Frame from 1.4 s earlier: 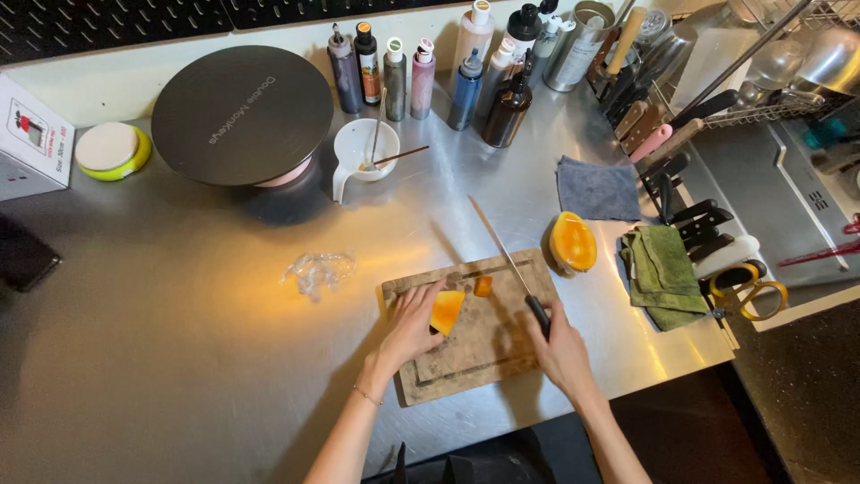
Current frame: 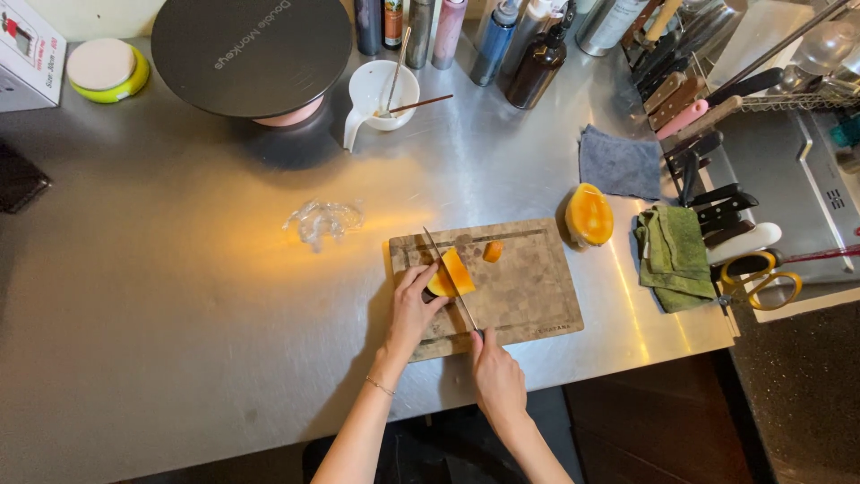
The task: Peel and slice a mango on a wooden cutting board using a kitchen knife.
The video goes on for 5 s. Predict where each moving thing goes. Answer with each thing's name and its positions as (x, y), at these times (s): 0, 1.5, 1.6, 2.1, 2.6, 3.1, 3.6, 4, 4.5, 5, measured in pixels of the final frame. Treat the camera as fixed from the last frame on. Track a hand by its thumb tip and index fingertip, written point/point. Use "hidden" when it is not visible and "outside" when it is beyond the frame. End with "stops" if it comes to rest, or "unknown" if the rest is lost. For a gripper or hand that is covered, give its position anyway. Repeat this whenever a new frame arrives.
black-handled kitchen knife: (457, 289) (424, 315) (422, 314) (422, 314) (420, 323) (419, 329) (426, 321) (447, 283) (521, 320) (502, 326)
long mango wedge: (458, 272) (446, 268) (446, 268) (445, 271) (449, 292) (450, 306) (457, 364) (477, 348) (473, 289) (474, 271)
triangular mango piece: (438, 284) hidden hidden hidden hidden hidden hidden hidden (420, 273) (420, 273)
yellow mango peel strip: hidden hidden hidden hidden (478, 339) (489, 376) (517, 449) (553, 404) (544, 365) (530, 354)
left hand: (446, 299)/(437, 263) (418, 229)/(439, 231) (418, 230)/(439, 233) (410, 235)/(431, 239) (415, 239)/(431, 259) (376, 238)/(436, 286) (372, 269)/(462, 325) (432, 290)/(510, 252) (474, 299)/(471, 276) (464, 290)/(466, 273)
right hand: (472, 338)/(486, 344) (470, 338)/(470, 291) (471, 338)/(469, 291) (478, 338)/(468, 293) (488, 348)/(479, 296) (493, 353)/(481, 299) (503, 353)/(490, 308) (518, 333)/(502, 282) (552, 373)/(538, 355) (532, 371)/(519, 355)

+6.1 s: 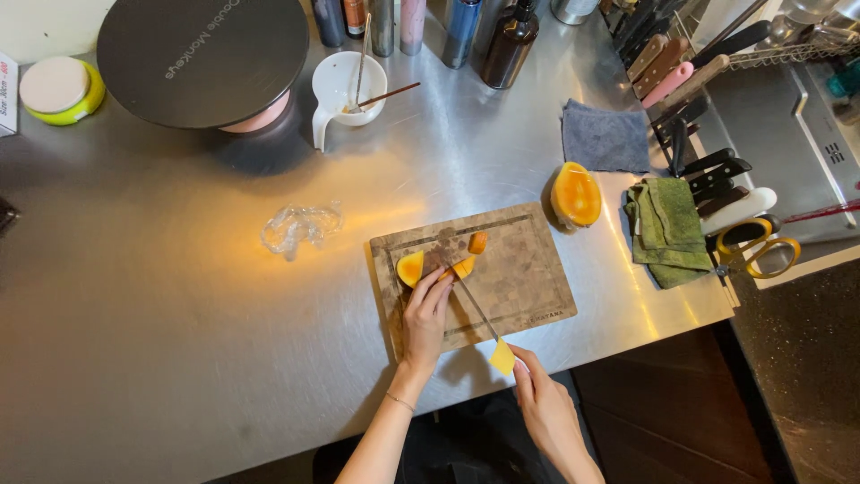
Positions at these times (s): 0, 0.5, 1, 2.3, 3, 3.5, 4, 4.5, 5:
black-handled kitchen knife: (486, 323) (549, 296) (541, 285) (353, 343) (368, 319) (377, 307) (370, 311) (384, 304) (403, 300)
triangular mango piece: (410, 268) (414, 273) (390, 275) (380, 302) (393, 291) (403, 291) (409, 304) (426, 307) (436, 299)
yellow mango peel strip: (503, 358) (568, 295) (547, 308) stops
left hand: (450, 289)/(450, 275) (411, 264)/(406, 254) (382, 259)/(387, 258) (248, 266)/(347, 274) (318, 282)/(362, 263) (298, 291)/(371, 273) (333, 284)/(397, 299) (300, 311)/(402, 294) (335, 316)/(429, 269)
right hand: (518, 367)/(508, 351) (568, 303)/(549, 318) (568, 304)/(537, 310) (434, 375)/(407, 323) (434, 356)/(423, 303) (437, 350)/(433, 300) (447, 360)/(433, 311) (451, 352)/(447, 308) (449, 343)/(449, 300)

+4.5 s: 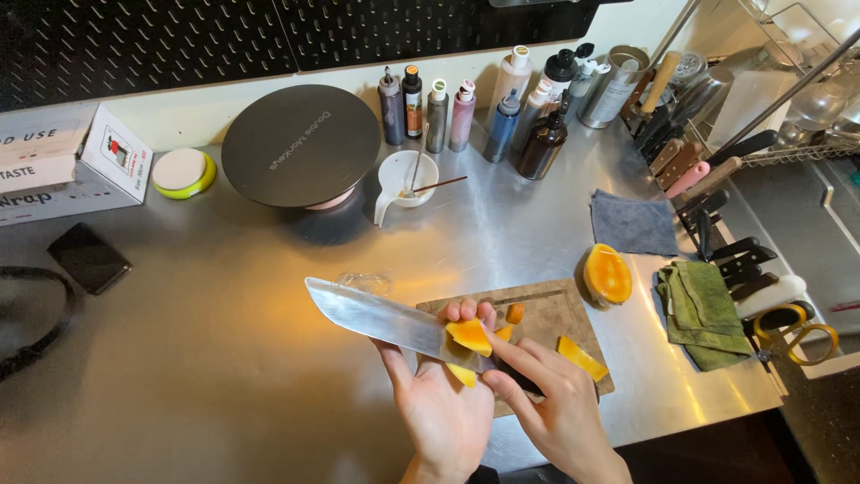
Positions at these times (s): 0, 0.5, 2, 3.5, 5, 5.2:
black-handled kitchen knife: (433, 337) (446, 338) (485, 401) outside (629, 346) (642, 333)
long mango wedge: (504, 333) (504, 333) (504, 333) hidden (513, 319) (531, 315)
triangular mango piece: (469, 336) (474, 339) (457, 353) hidden (505, 339) (511, 336)
small orange mango chunk: (515, 313) (515, 313) (515, 313) hidden (506, 294) (511, 293)
yellow mango peel strip: (582, 358) (582, 358) (582, 358) outside hidden hidden
left hand: (372, 334)/(452, 322) (392, 346)/(469, 312) (450, 372)/(448, 355) outside (501, 292)/(510, 283) (520, 290)/(529, 276)
right hand: (488, 382)/(484, 344) (485, 378)/(486, 340) (501, 431)/(518, 445) outside (634, 399)/(615, 393) (646, 380)/(627, 376)

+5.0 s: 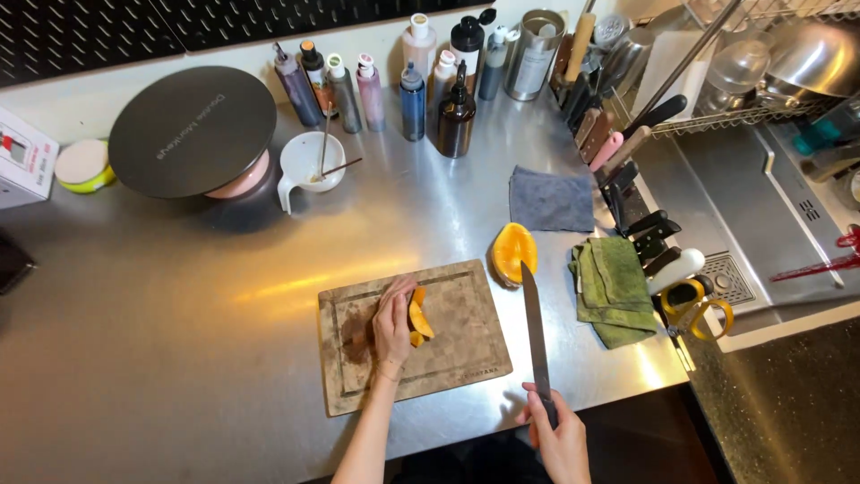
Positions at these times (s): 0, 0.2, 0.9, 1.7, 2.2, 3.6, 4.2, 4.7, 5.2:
black-handled kitchen knife: (537, 343) (552, 330) (540, 277) (564, 245) (353, 276) (351, 296) (378, 284) (389, 291) (396, 303)
large mango half: (512, 254) (512, 254) (512, 254) (515, 257) (318, 355) (318, 320) (342, 305) (375, 330) (374, 328)
long mango wedge: (419, 320) (439, 316) (456, 315) stops
triangular mango piece: (417, 339) (422, 337) (447, 328) stops
small orange mango chunk: (418, 294) (423, 295) (448, 295) stops
clear plastic wrap: hidden hidden hidden (532, 269) (330, 374) (288, 327) (282, 309) (270, 224) (203, 257)
left hand: (402, 296)/(419, 284) (422, 292)/(439, 277) (408, 297)/(404, 287) (514, 254)/(505, 241) (307, 348)/(324, 320) (287, 336)/(298, 337) (281, 318)/(294, 344) (218, 225)/(222, 237) (183, 281)/(171, 284)
right hand: (535, 396)/(523, 389) (549, 377)/(536, 372) (545, 315)/(539, 313) (548, 294)/(546, 269) (354, 341)/(356, 341) (340, 333)/(337, 335) (355, 342)/(364, 329) (389, 356)/(387, 344) (367, 364)/(386, 355)

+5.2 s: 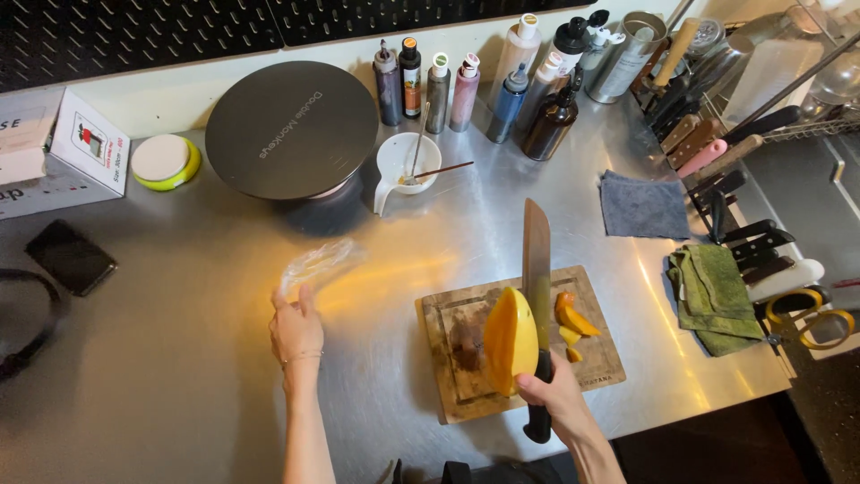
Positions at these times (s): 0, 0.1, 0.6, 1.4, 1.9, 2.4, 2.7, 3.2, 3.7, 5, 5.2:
black-handled kitchen knife: (537, 316) (537, 316) (497, 324) (438, 392) (422, 397) (462, 386) (472, 376) (498, 369) (483, 374) (485, 359) (476, 344)
large mango half: (511, 340) (508, 335) (450, 346) (415, 332) (419, 338) (426, 340) (418, 334) (405, 334) (421, 346) (408, 378) (432, 384)
clear plastic wrap: (317, 263) (347, 271) (355, 289) stops
left hand: (303, 288)/(282, 290) (305, 298)/(311, 310) (434, 320)/(416, 274) (376, 314)/(386, 286) (385, 331)/(388, 290) (385, 322)/(405, 280) (376, 321)/(393, 279) (365, 316)/(382, 278) (382, 326)/(399, 283) (365, 349)/(410, 290) (386, 352)/(436, 295)
right hand: (518, 377)/(526, 367) (522, 370)/(516, 364) (493, 364)/(476, 354) (481, 418)/(468, 355) (463, 417)/(454, 344) (494, 405)/(487, 329) (508, 399)/(504, 321) (531, 390)/(528, 319) (509, 394)/(503, 322) (515, 375)/(504, 304) (490, 370)/(477, 303)

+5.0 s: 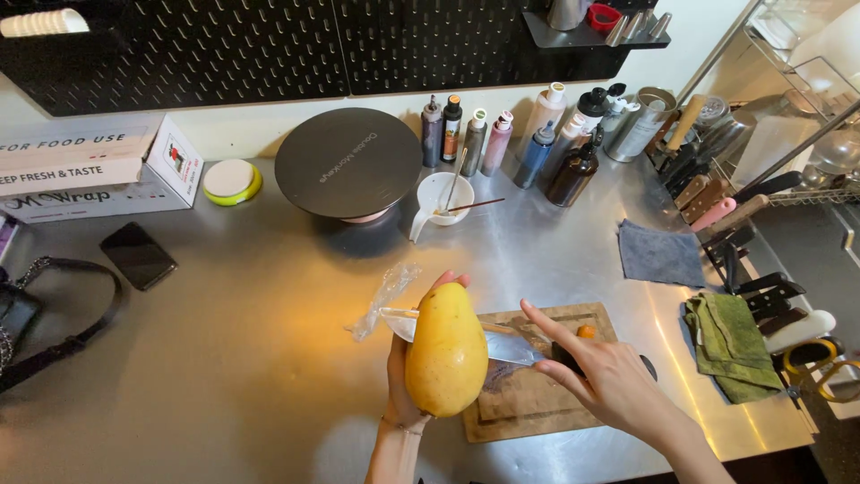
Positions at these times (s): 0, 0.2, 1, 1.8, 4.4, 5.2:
black-handled kitchen knife: (511, 350) (503, 333) (534, 363) (766, 345) outside (634, 409)
large mango half: (446, 350) (468, 355) (443, 386) outside hidden (558, 357)
left hand: (413, 319)/(451, 276) (431, 321)/(473, 281) (400, 418)/(484, 406) outside outside (576, 413)/(551, 365)
right hand: (538, 364)/(529, 302) (516, 356)/(505, 296) (575, 396)/(582, 328) (779, 399)/outside outside (646, 464)/(625, 462)

